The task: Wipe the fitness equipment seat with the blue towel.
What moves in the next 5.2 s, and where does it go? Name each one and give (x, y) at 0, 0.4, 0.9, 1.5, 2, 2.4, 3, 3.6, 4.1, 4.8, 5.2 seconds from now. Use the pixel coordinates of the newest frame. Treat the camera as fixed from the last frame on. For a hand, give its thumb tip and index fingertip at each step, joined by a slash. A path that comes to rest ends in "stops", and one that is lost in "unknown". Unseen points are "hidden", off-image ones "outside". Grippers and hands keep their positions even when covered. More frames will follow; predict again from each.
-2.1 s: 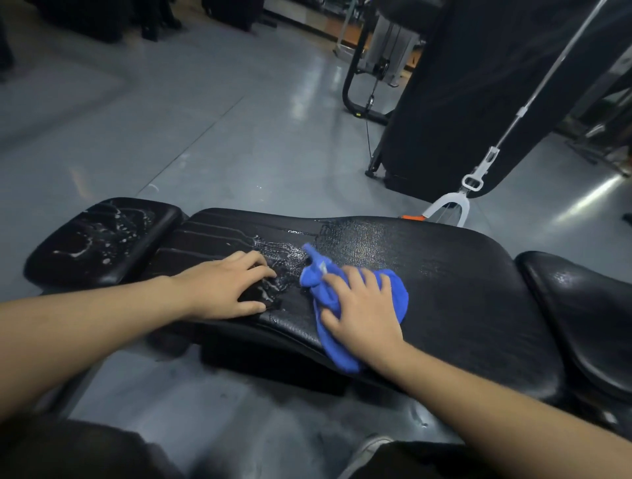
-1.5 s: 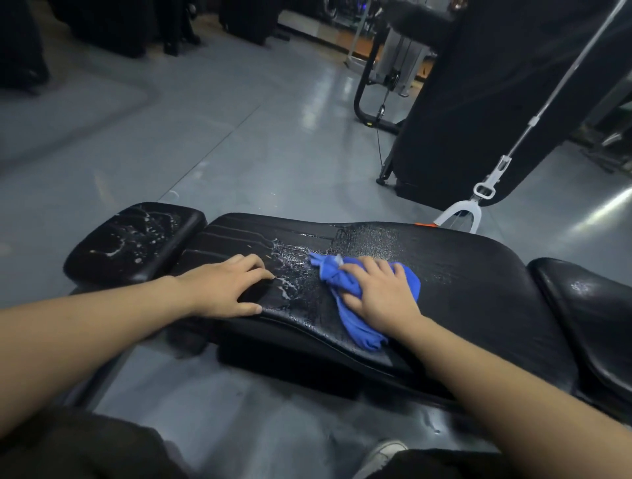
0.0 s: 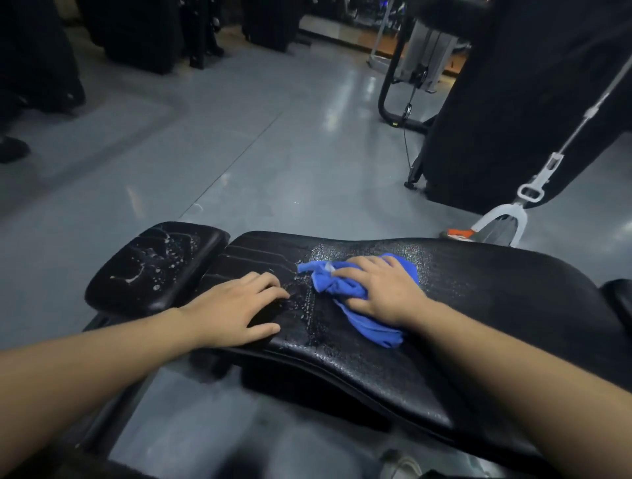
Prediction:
blue towel: (361, 292) (370, 257) (337, 310) (317, 289) (313, 314) (305, 322) (284, 266) (280, 287) (282, 261) (258, 252) (233, 308)
left hand: (283, 325)/(290, 293) (272, 322)/(283, 289) (243, 320)/(255, 290) (231, 318)/(244, 287) (222, 321)/(235, 288) (219, 324)/(232, 290) (200, 320)/(214, 283) (196, 323)/(209, 281) (190, 327)/(205, 285) (173, 335)/(193, 290) (152, 329)/(169, 292)
right hand: (345, 297)/(337, 275) (345, 251)/(350, 237) (327, 325)/(310, 300) (306, 304)/(289, 286) (299, 329)/(283, 301) (285, 341)/(275, 308) (260, 270)/(265, 251) (270, 301)/(255, 277) (264, 272)/(260, 254) (233, 255)/(233, 237) (224, 324)/(204, 307)

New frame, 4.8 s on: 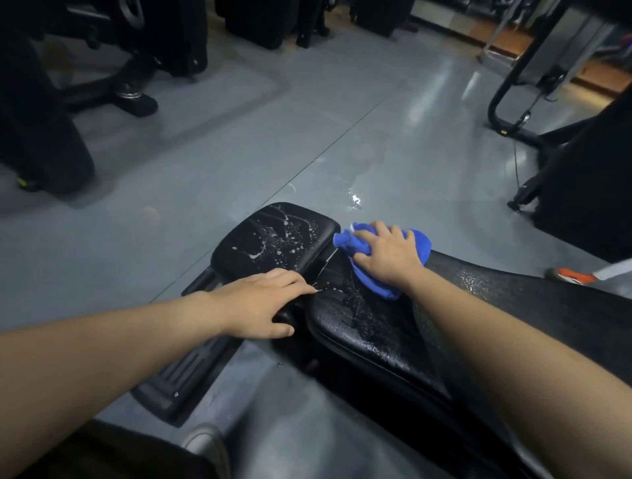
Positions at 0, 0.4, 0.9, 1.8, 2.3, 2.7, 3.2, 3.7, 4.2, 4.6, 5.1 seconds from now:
blue towel: (379, 257) (358, 314) (350, 309) (406, 298) (437, 353) (418, 338) (348, 306) (403, 341) (570, 457) (488, 389) outside
left hand: (297, 327)/(320, 284) (277, 314)/(294, 280) (279, 308)/(292, 276) (285, 303)/(292, 280) (354, 330)/(370, 294) (330, 329)/(339, 278) (296, 310)/(309, 281) (351, 329)/(369, 293) (422, 392)/(441, 328) (418, 394)/(444, 333) (482, 442)/(520, 370)
right hand: (355, 254)/(353, 234) (348, 329)/(327, 305) (331, 326)/(317, 299) (382, 301)/(378, 279) (417, 366)/(403, 327) (381, 349)/(389, 308) (314, 339)/(329, 294) (384, 376)/(390, 319) outside/(547, 424) (458, 430)/(470, 362) outside

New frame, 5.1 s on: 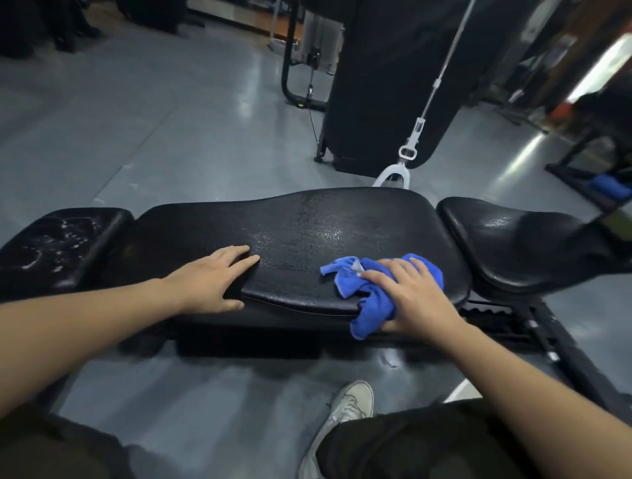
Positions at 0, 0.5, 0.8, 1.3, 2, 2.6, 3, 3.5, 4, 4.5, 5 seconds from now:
blue towel: (380, 288) (333, 288) (396, 288) (433, 285) (420, 225) (411, 194) (375, 191) (342, 194) (371, 193) (314, 198) (406, 198)
left hand: (248, 302)/(259, 248) (263, 308)/(276, 251) (291, 319)/(304, 257) (303, 310)/(307, 258) (308, 271)/(315, 245) (309, 242)/(311, 223) (283, 239)/(287, 218) (284, 236)/(288, 217) (277, 236)/(285, 217) (274, 236)/(282, 218) (285, 229)/(288, 217)
right hand: (366, 321)/(365, 274) (324, 325)/(316, 273) (386, 317)/(384, 271) (412, 284)/(438, 261) (402, 223)/(408, 208) (396, 182)/(399, 190) (356, 184)/(359, 188) (321, 190)/(331, 189) (343, 179)/(348, 183) (295, 188)/(303, 191) (392, 181)/(398, 187)

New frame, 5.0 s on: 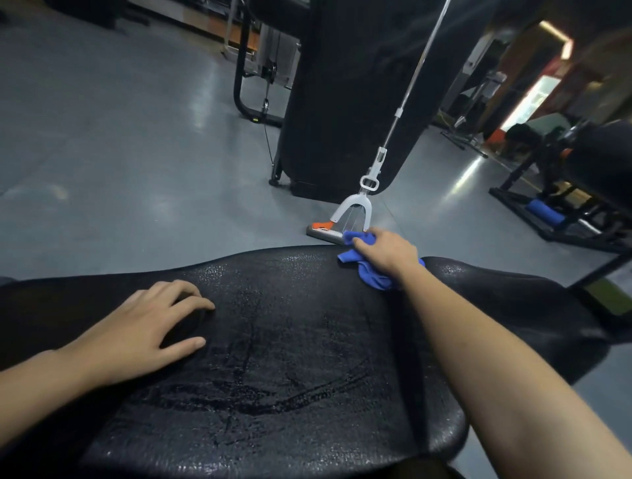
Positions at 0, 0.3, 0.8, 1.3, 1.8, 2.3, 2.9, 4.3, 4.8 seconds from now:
blue towel: (375, 261) (371, 260) (271, 262) (181, 284) (161, 285) (23, 300) (51, 394) outside outside
left hand: (205, 338)/(214, 307) (184, 347)/(201, 310) (101, 364)/(128, 319) (48, 369)/(76, 319) (14, 385)/(48, 331) outside outside outside outside
right hand: (358, 240)/(366, 245) (348, 243)/(352, 241) (235, 249)/(247, 251) (145, 277)/(159, 268) (117, 273)/(136, 266) outside outside/(1, 392) outside outside

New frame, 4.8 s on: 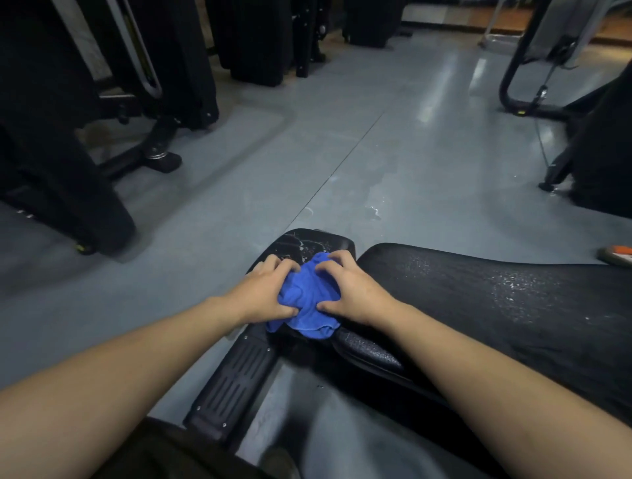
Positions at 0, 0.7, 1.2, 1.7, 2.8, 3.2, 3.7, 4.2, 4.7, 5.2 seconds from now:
blue towel: (309, 296) (319, 287) (327, 271) (321, 260) (305, 242) (274, 281) (304, 298) (327, 256) (335, 256) (339, 251)
left hand: (298, 313)/(298, 271) (324, 293)/(335, 264) (333, 276)/(338, 249) (326, 258)/(331, 236) (306, 235)/(304, 221) (277, 279)/(269, 260) (314, 322)/(309, 276) (340, 275)/(341, 234) (341, 279)/(347, 240) (353, 261)/(355, 235)
right hand: (317, 307)/(317, 270) (371, 294)/(369, 266) (372, 293)/(368, 266) (371, 293)/(368, 266) (370, 291)/(368, 265) (371, 292)/(369, 266) (373, 292)/(369, 266) (367, 292)/(370, 264) stops

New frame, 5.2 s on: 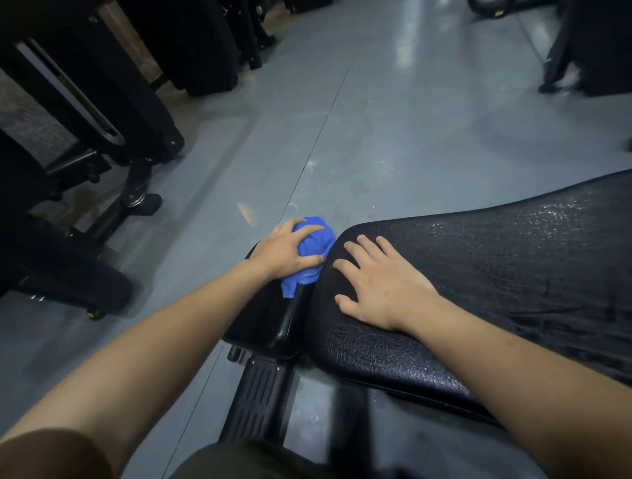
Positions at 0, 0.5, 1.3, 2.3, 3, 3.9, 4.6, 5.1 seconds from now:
blue towel: (307, 251) (267, 247) (295, 252) (231, 303) (268, 297) (283, 268) (270, 311) (267, 303)
left hand: (323, 258)/(321, 227) (287, 248)/(277, 230) (310, 237)/(315, 230) (247, 294)/(238, 276) (297, 287)/(287, 259) (309, 259)/(302, 236) (291, 303)/(287, 278) (277, 312)/(270, 270)
right hand: (335, 292)/(337, 257) (337, 291)/(337, 255) (335, 293)/(337, 259) (334, 296)/(335, 260) (335, 295)/(336, 260) (335, 296)/(337, 260) (334, 296)/(338, 262) (324, 307)/(320, 268)

